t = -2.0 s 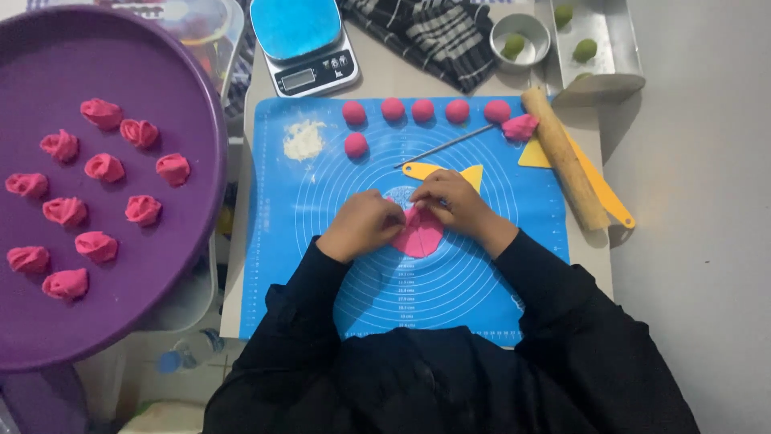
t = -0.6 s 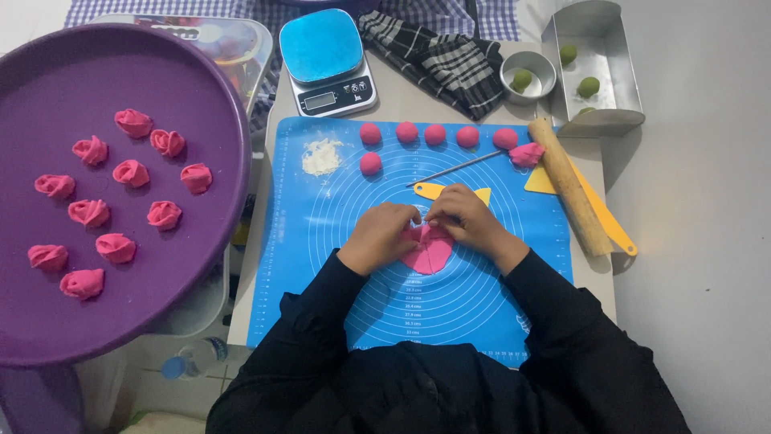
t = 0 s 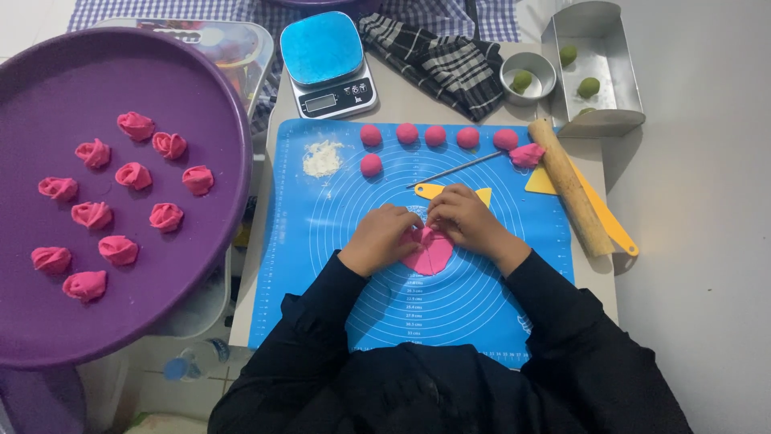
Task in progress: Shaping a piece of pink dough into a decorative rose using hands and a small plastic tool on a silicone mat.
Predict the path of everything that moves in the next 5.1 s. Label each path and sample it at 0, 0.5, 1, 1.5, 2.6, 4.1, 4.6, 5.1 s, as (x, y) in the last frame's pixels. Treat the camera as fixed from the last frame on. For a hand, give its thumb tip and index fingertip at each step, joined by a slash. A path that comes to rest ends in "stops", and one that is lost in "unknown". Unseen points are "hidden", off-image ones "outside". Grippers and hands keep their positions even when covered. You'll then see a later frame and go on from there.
left hand: (415, 247)/(419, 231) (416, 246)/(420, 228) (415, 244)/(418, 220) (417, 245)/(421, 219) (418, 244)/(420, 217) (398, 215)/(398, 215) (400, 216)/(400, 217) (404, 219)/(410, 210)
right hand: (431, 224)/(428, 224) (429, 225)/(427, 215) (430, 217)/(428, 214) (428, 216)/(429, 209) stops

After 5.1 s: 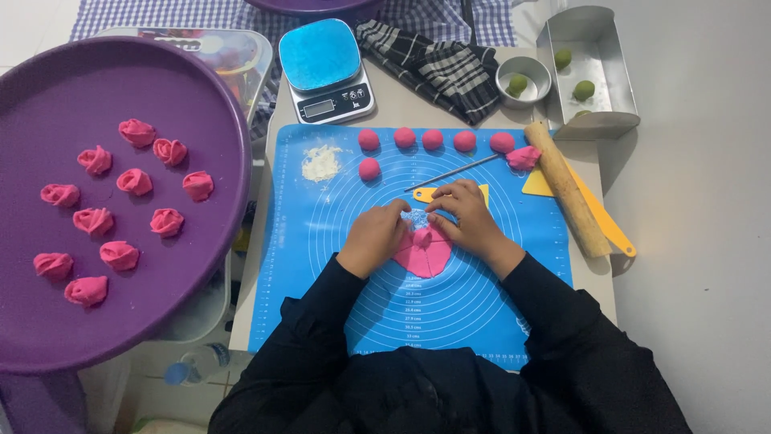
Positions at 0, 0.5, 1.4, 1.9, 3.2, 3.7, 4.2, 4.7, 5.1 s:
left hand: (402, 222)/(408, 213) (404, 226)/(416, 208) (390, 228)/(406, 200) stops
right hand: (429, 215)/(427, 210) (428, 214)/(427, 211) (430, 209)/(432, 206) (438, 219)/(441, 216) (431, 212)/(430, 207) (452, 259)/(457, 247) (442, 253)/(447, 252) (430, 260)/(434, 237) (438, 251)/(439, 225)

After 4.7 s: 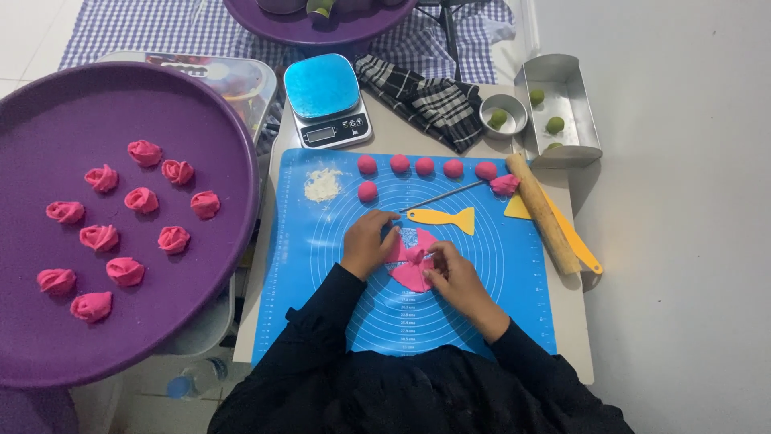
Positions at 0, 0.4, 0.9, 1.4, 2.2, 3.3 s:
left hand: (398, 227)/(400, 218) (398, 229)/(400, 219) (399, 230)/(400, 220) (397, 229)/(399, 216) (405, 227)/(408, 222) (417, 278)/(415, 265)
right hand: (425, 272)/(428, 251) (432, 264)/(433, 240) (441, 279)/(436, 264) (426, 301)/(429, 286) (417, 270)/(419, 266) (423, 263)/(428, 263)

